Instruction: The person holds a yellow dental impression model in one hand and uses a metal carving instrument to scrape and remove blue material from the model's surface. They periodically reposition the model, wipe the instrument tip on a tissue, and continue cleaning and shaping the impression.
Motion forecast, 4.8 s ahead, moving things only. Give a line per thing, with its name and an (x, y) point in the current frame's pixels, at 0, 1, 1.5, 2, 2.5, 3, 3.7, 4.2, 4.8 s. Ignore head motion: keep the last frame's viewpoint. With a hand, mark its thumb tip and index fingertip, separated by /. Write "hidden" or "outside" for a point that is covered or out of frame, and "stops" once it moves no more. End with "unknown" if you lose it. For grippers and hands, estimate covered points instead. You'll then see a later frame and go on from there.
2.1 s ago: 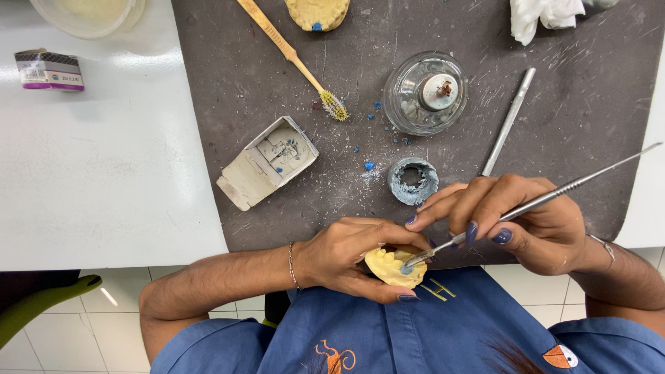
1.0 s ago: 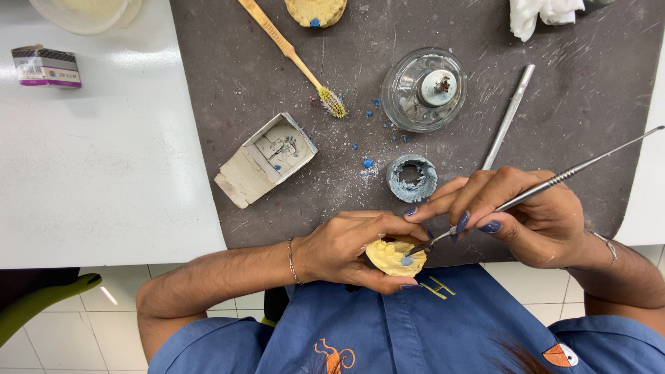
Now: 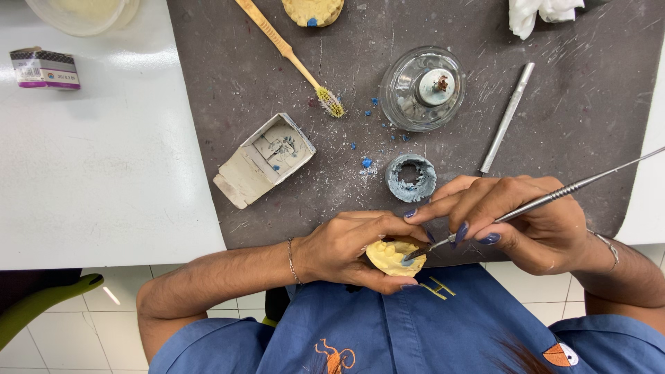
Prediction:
yellow dental model with blue wax tooth: (396, 258) (392, 250) (393, 249) (391, 242) (389, 225) (391, 223) (393, 225) stops
thin double-ended metal wax spatula: (542, 201) (455, 161) stops
craft knife with thick silver handle: (505, 123) (505, 123) (530, 99) (575, 199) (516, 271) (531, 268) (536, 271) (517, 289) (514, 291)
left hand: (408, 288)/(418, 237) (412, 285)/(420, 227) (411, 285)/(421, 229) (413, 275)/(417, 225) (406, 256)/(406, 197) (400, 245)/(406, 197) (404, 248)/(411, 197) stops
right hand: (486, 232)/(471, 233) (502, 122)/(533, 141) (532, 115)/(536, 124) (509, 208)/(522, 191) (463, 249)/(478, 228) (478, 249)/(499, 233) (452, 251)/(464, 233) (441, 266)/(455, 246) (438, 266)/(453, 248)

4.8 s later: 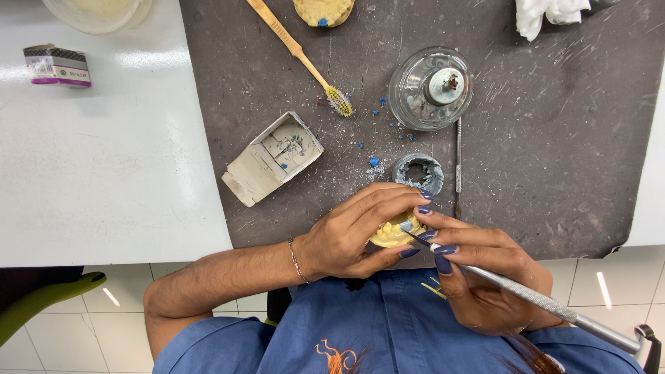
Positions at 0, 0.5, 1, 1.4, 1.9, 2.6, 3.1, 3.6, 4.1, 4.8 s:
craft knife with thick silver handle: (521, 290) (523, 291) (522, 290) (529, 291) (542, 293) (551, 292) (551, 290) (554, 269) (550, 281) (548, 265)
right hand: (441, 266)/(456, 249) (443, 266)/(460, 250) (444, 265)/(460, 249) (447, 267)/(464, 252) (450, 270)/(461, 253) (452, 267)/(465, 252) (454, 266)/(465, 255) (487, 257)/(489, 243) (453, 267)/(458, 254) (487, 274)/(486, 246)

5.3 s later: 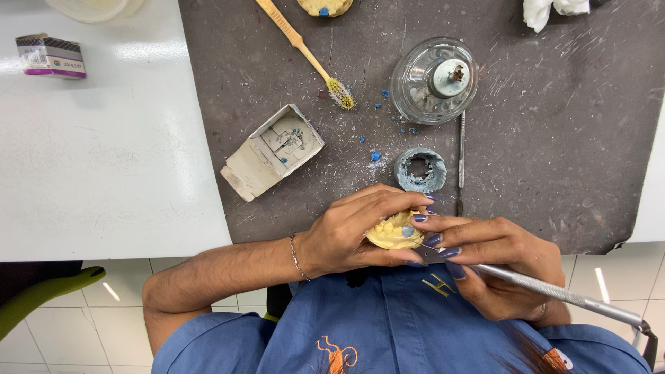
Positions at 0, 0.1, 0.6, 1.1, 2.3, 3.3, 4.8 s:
yellow dental model with blue wax tooth: (396, 231) (397, 231) (395, 230) (396, 230) (395, 231) (395, 209) (371, 188)
craft knife with thick silver handle: (528, 283) (526, 276) (520, 275) (521, 277) (530, 274) (509, 247) (475, 268)
left hand: (417, 265)/(421, 201) (415, 264)/(422, 201) (418, 265)/(422, 201) (416, 263)/(422, 201) (415, 264)/(423, 201) (390, 229)/(406, 165) (399, 220)/(379, 161)
right hand: (453, 267)/(457, 255) (455, 262)/(459, 250) (447, 258)/(452, 250) (447, 258)/(453, 250) (454, 256)/(461, 250) (464, 232)/(464, 210) (419, 242)/(441, 226)

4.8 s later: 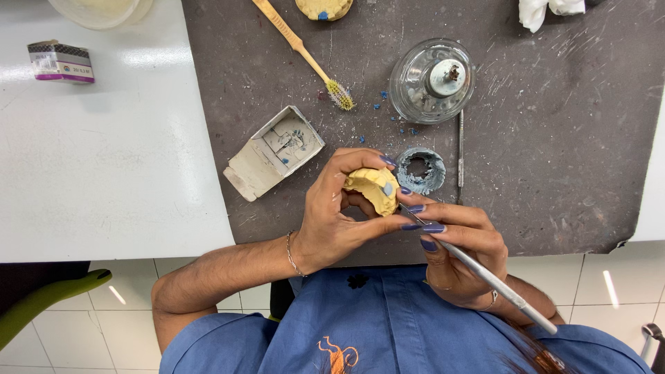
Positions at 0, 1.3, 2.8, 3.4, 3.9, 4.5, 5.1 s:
yellow dental model with blue wax tooth: (373, 190) (390, 223) (390, 220) (390, 226) stops
craft knife with thick silver handle: (478, 269) (503, 298) (485, 303) (487, 311) (479, 311) (490, 305) (496, 311)
left hand: (401, 222)/(381, 162) (385, 253)/(399, 202) (391, 256)/(394, 213) (391, 261)/(394, 220) (386, 259)/(392, 218) (388, 259)/(396, 214) (394, 259)/(399, 220)
right hand: (422, 243)/(443, 227) (441, 273)/(461, 254) (424, 277)/(446, 262) (422, 278)/(447, 267) (418, 276)/(440, 266) (426, 275)/(450, 264) (428, 282)/(454, 271)

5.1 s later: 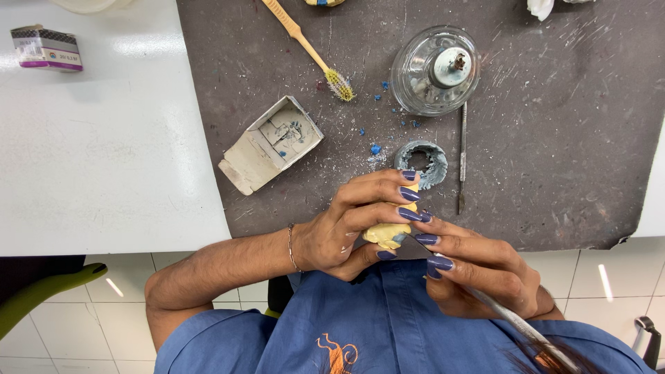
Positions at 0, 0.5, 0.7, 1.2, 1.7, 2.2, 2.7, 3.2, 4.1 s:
craft knife with thick silver handle: (495, 305) (493, 306) (493, 304) (528, 280) (522, 277) (527, 270) stops
left hand: (393, 253)/(398, 213) (392, 253)/(397, 213) (395, 254)/(397, 213) (388, 260)/(394, 219) (401, 260)/(388, 213) (406, 265)/(390, 217) (408, 263)/(393, 219) (408, 262)/(394, 219) (403, 258)/(389, 208)
right hand: (426, 276)/(453, 265) (419, 280)/(446, 267) (425, 274)/(451, 263) (474, 245)/(488, 230) (457, 266)/(469, 245) (450, 263)/(475, 246) (454, 264)/(479, 247) (453, 260)/(481, 244) (454, 258)/(477, 240)

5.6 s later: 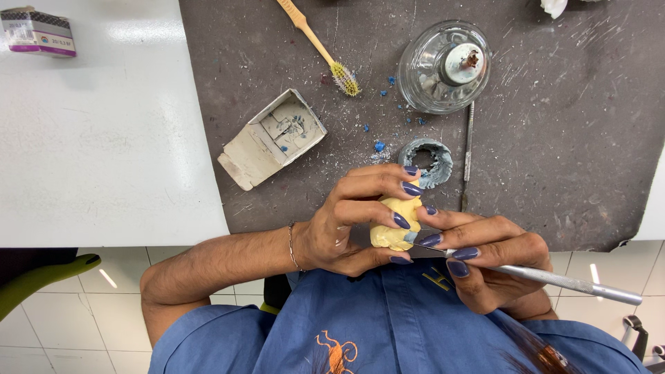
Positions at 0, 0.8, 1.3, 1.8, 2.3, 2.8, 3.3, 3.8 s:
yellow dental model with blue wax tooth: (396, 220) (396, 213) (391, 208) (385, 207) (371, 195) (386, 194) (382, 183) (380, 172)
craft knife with thick silver handle: (530, 273) (527, 253) (555, 269) (565, 246) (462, 239) (463, 226) (536, 140) (511, 121)
left hand: (409, 260)/(392, 217) (408, 246)/(394, 211) (406, 253)/(393, 209) (419, 233)/(398, 195) (409, 231)/(373, 161) (401, 216)/(391, 172) (398, 207)/(372, 151) (394, 195)/(376, 149)
right hand: (455, 263)/(478, 246) (460, 246)/(474, 234) (509, 279)/(514, 243) (517, 263)/(520, 224) (411, 235)/(435, 219) (408, 215)/(444, 208) (542, 133)/(530, 118) (465, 152)/(490, 143)

